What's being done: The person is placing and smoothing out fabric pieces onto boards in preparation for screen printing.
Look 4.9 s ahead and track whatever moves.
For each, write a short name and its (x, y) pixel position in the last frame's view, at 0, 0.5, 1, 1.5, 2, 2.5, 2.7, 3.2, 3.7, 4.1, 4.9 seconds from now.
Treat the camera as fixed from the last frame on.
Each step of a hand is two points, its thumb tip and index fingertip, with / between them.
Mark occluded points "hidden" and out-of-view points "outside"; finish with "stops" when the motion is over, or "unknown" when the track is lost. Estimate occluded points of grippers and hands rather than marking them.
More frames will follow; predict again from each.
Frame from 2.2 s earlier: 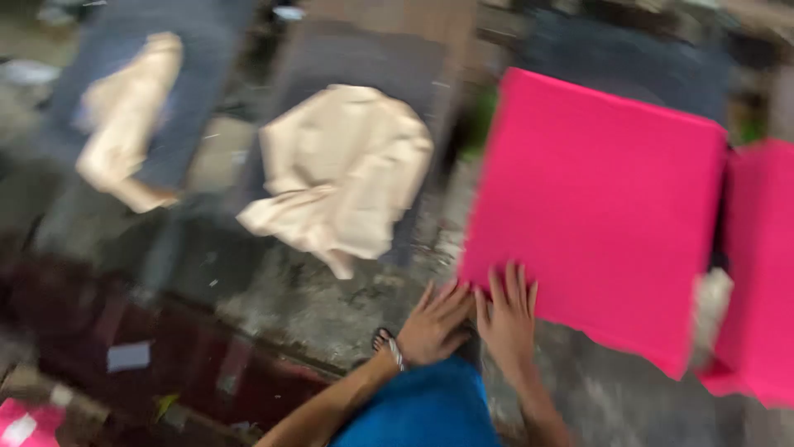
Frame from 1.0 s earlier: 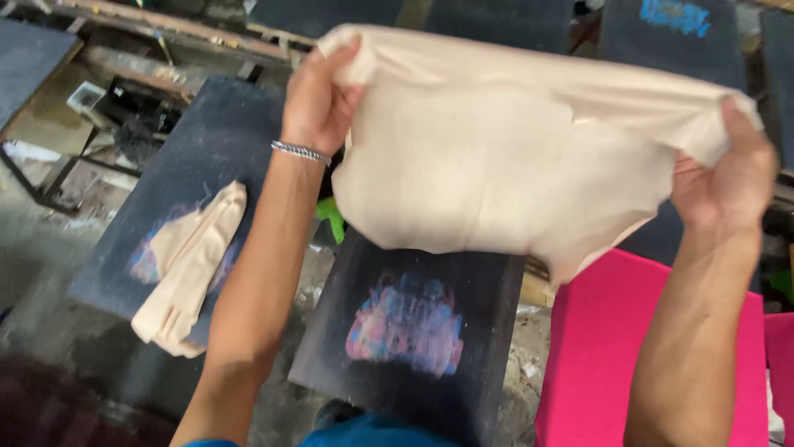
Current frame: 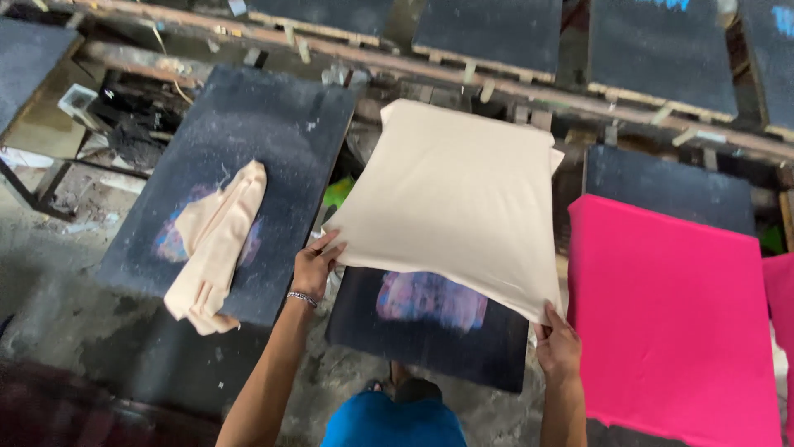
cream fabric panel: (453, 205) (442, 246) (448, 269) (431, 297) (433, 284) (433, 298) (436, 289) (446, 267) stops
cream fabric panel: (217, 246) (217, 246) (217, 246) (217, 246) (217, 246) (217, 246) (217, 246) (217, 246) (217, 246) (217, 246) (243, 285)
left hand: (344, 247)/(339, 232) (323, 294)/(318, 276) (317, 341)/(312, 322) (355, 214)/(359, 230) (312, 199)/(311, 208) (339, 207)/(332, 209) (341, 195)/(329, 192) (415, 227)/(406, 196) (418, 327)/(424, 298) (414, 391)/(431, 369) (359, 325)/(363, 325)
right hand: (548, 307)/(547, 305) (555, 360)/(551, 358) (551, 401)/(547, 403) (536, 299)/(517, 298) (569, 270)/(566, 281) (553, 264)/(555, 277) (558, 257)/(560, 262) (492, 257)/(511, 227) (410, 348)/(424, 311) (415, 404)/(448, 363) (399, 355)/(394, 350)

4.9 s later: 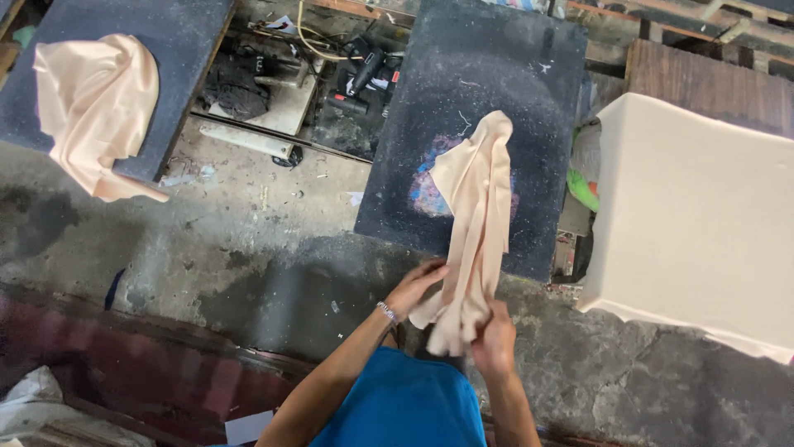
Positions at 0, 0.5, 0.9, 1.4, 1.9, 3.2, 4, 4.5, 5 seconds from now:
cream fabric panel: (471, 230) (476, 276) (658, 144) outside (489, 81) (469, 162) (453, 204) (448, 210) (465, 148)
left hand: (445, 275)/(446, 275) (382, 318)/(399, 310) (370, 132)/(381, 119) outside (366, 140)/(346, 124) (327, 256)/(322, 234) (343, 145)/(337, 147) (345, 146)/(338, 150) (423, 222)/(425, 192)
right hand: (486, 303)/(479, 299) (520, 393)/(525, 377) (688, 283)/(685, 250) (747, 35)/(754, 17) (560, 200)/(558, 198) (549, 310)/(548, 310) (563, 200)/(564, 200) (560, 207)/(563, 211) (438, 257)/(454, 218)

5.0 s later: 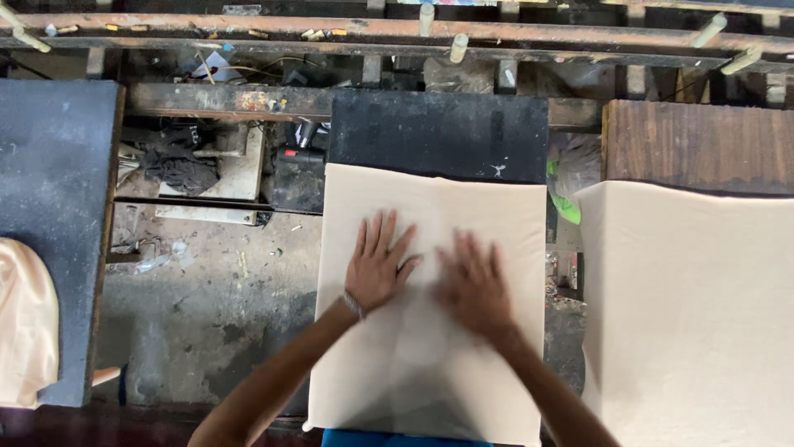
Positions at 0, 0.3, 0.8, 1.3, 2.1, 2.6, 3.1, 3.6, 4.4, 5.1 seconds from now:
cream fabric panel: (25, 323) (25, 323) (25, 323) (25, 323) outside outside outside outside outside (759, 312)
left hand: (415, 252)/(411, 221) (419, 160)/(393, 128) (436, 308)/(441, 277) (232, 279)/(213, 270) unknown
right hand: (437, 285)/(446, 244) (517, 186)/(545, 155) (444, 304)/(460, 269) (288, 291)/(293, 285) (467, 386)/(495, 395) outside outside outside outside outside

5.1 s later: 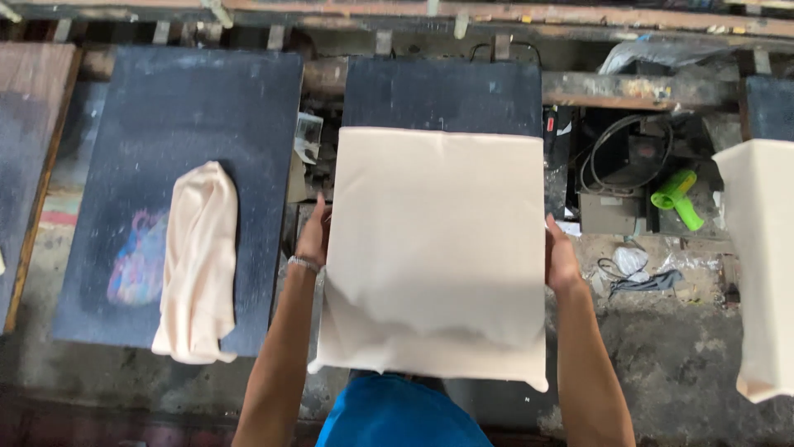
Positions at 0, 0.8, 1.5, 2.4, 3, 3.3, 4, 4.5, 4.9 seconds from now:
cream fabric panel: (434, 255) (436, 243) (432, 235) stops
cream fabric panel: (198, 261) (198, 261) (198, 261) (198, 261) (198, 261) (194, 270) (121, 272) outside (168, 72)
left hand: (325, 192)/(346, 200) (321, 114)/(315, 115) (420, 160)/(414, 128) (333, 391)/(322, 357) (159, 368)/(165, 365) (126, 385)/(124, 380) outside outside outside
right hand: (549, 213)/(526, 221) (567, 137)/(567, 149) (471, 165)/(480, 129) (457, 316)/(485, 291) (192, 396)/(222, 369) (120, 380)/(133, 373) (164, 280)/(194, 249) outside (244, 147)/(275, 139)

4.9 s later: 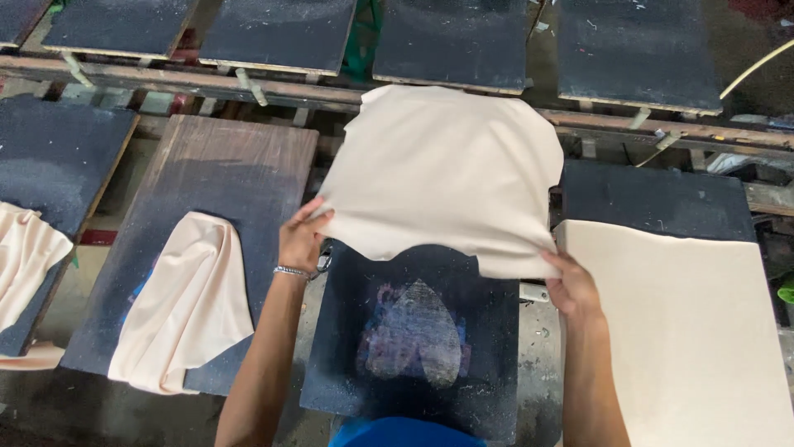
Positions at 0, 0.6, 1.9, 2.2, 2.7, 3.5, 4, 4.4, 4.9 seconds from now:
cream fabric panel: (447, 174) (422, 273) (420, 324) (422, 308) stops
left hand: (332, 214)/(319, 198) (305, 367)/(289, 335) (334, 241)/(345, 244) (336, 188)/(334, 190) (342, 184)/(338, 185) (403, 219)/(396, 193) (310, 367)/(314, 342) outside (117, 419)/(93, 406)
right hand: (543, 249)/(550, 240) (526, 388)/(534, 379) (519, 276)/(501, 280) (541, 216)/(540, 215) (535, 207)/(536, 207) (455, 235)/(466, 205) (316, 377)/(325, 337) (424, 386)/(455, 378) outside

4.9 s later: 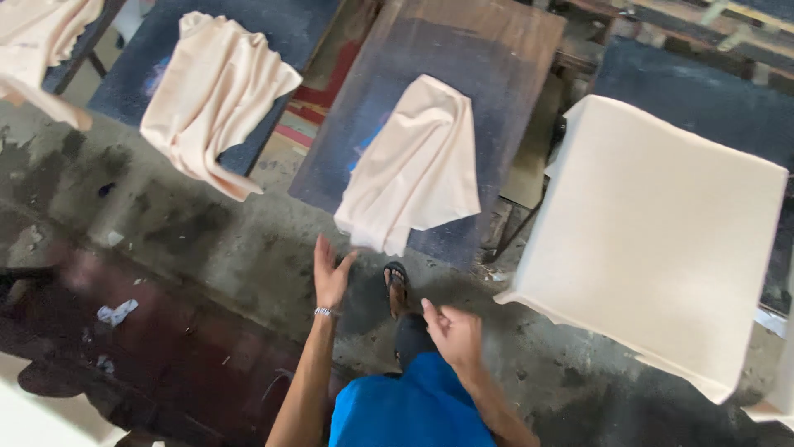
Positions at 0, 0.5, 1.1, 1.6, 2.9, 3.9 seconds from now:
cream fabric panel: (412, 164) (399, 191) outside outside (402, 141) (417, 157)
left hand: (355, 252)/(320, 236) (318, 215)/(324, 219) outside outside (254, 179)/(248, 163) (362, 28)/(368, 49)
right hand: (426, 303)/(442, 319) (415, 229)/(408, 225) outside (657, 0)/outside (489, 281)/(497, 274) (534, 123)/(519, 126)

